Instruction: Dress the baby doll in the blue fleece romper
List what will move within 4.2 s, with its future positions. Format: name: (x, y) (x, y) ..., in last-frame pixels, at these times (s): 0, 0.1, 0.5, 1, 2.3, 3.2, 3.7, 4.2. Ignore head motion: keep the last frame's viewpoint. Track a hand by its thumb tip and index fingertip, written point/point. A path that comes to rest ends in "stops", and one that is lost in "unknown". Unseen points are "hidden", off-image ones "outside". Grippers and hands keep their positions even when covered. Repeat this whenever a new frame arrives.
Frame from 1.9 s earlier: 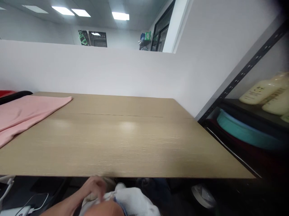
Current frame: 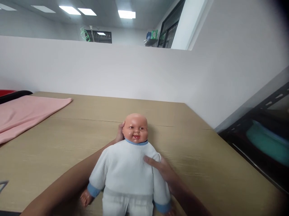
baby doll in white outfit: (130, 173) (130, 166) (131, 150) (131, 136) (131, 133) (131, 133) (132, 139) (132, 139)
right hand: (143, 156)/(140, 152) (142, 149)/(139, 148) (146, 141)/(143, 140) (148, 141)/(152, 132) (150, 142)/(151, 134) (151, 142)/(152, 132) (157, 140)/(159, 131) outside/(143, 193)

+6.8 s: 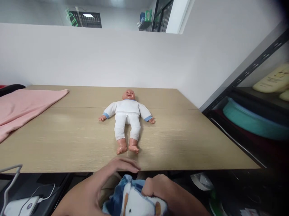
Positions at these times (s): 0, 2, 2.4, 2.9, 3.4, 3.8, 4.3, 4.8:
blue fleece romper: (133, 199) (124, 186) (125, 182) (127, 169) (129, 165) (126, 160) (129, 152) (134, 150)
right hand: outside/(144, 209) (130, 194)/(117, 170) outside/(115, 171) (126, 155)/(125, 144) (127, 148)/(125, 143) (127, 149)/(124, 140) (127, 140)/(125, 135) (134, 140)/(133, 134)

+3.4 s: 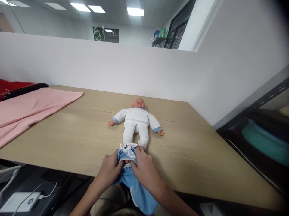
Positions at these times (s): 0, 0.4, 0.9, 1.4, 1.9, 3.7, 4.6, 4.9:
blue fleece romper: (135, 177) (134, 172) (138, 164) (142, 163) (145, 163) (146, 154) (148, 153) (150, 154)
left hand: (123, 158)/(124, 158) (122, 157)/(122, 145) (124, 146)/(126, 142) (122, 146)/(121, 146) (141, 146)/(139, 136) (148, 145)/(147, 149) (149, 146)/(146, 152) (150, 159)/(150, 157)
right hand: (134, 159)/(132, 152) (133, 159)/(131, 149) (135, 149)/(133, 144) (142, 151)/(141, 144) (145, 147)/(145, 142) (159, 162)/(145, 156) (160, 159)/(150, 156) (154, 154)/(156, 149)

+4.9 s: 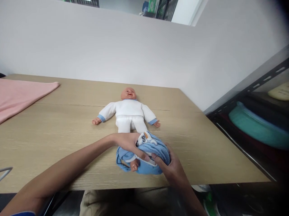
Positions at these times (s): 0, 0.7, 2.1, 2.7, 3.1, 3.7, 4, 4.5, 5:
blue fleece romper: (147, 154) (144, 162) (141, 158) (140, 150) (138, 147) (139, 148) (139, 149) (142, 144) (133, 142)
left hand: (149, 164)/(147, 158) (143, 154)/(142, 144) (143, 152)/(144, 138) (140, 151)/(145, 138) (138, 146)/(143, 142) (142, 144)/(142, 134) (140, 144)/(138, 135) (130, 151)/(126, 146) (119, 133)/(115, 134)
right hand: (151, 152)/(153, 145) (154, 158)/(152, 150) (152, 161)/(154, 146) (153, 150)/(154, 143) (150, 147)/(150, 140) (158, 147)/(154, 142) (150, 140)/(148, 138) (146, 133)/(145, 128) (143, 131)/(143, 128)

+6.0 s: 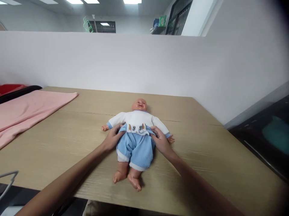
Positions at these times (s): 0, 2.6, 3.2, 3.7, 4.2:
blue fleece romper: (136, 145) (142, 142) stops
left hand: (127, 129)/(126, 131) (128, 124)/(128, 126) (123, 132)/(120, 129) (124, 183)/(119, 162) (128, 200)/(124, 177)

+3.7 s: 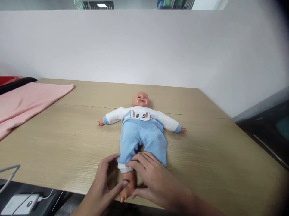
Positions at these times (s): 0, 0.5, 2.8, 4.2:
blue fleece romper: (142, 136) (142, 136) (141, 142) (143, 145)
left hand: (122, 178)/(118, 157) (126, 196)/(122, 173) unknown
right hand: (128, 200)/(125, 170) (152, 189)/(156, 167) (157, 128)/(152, 124) (156, 131)/(155, 127)

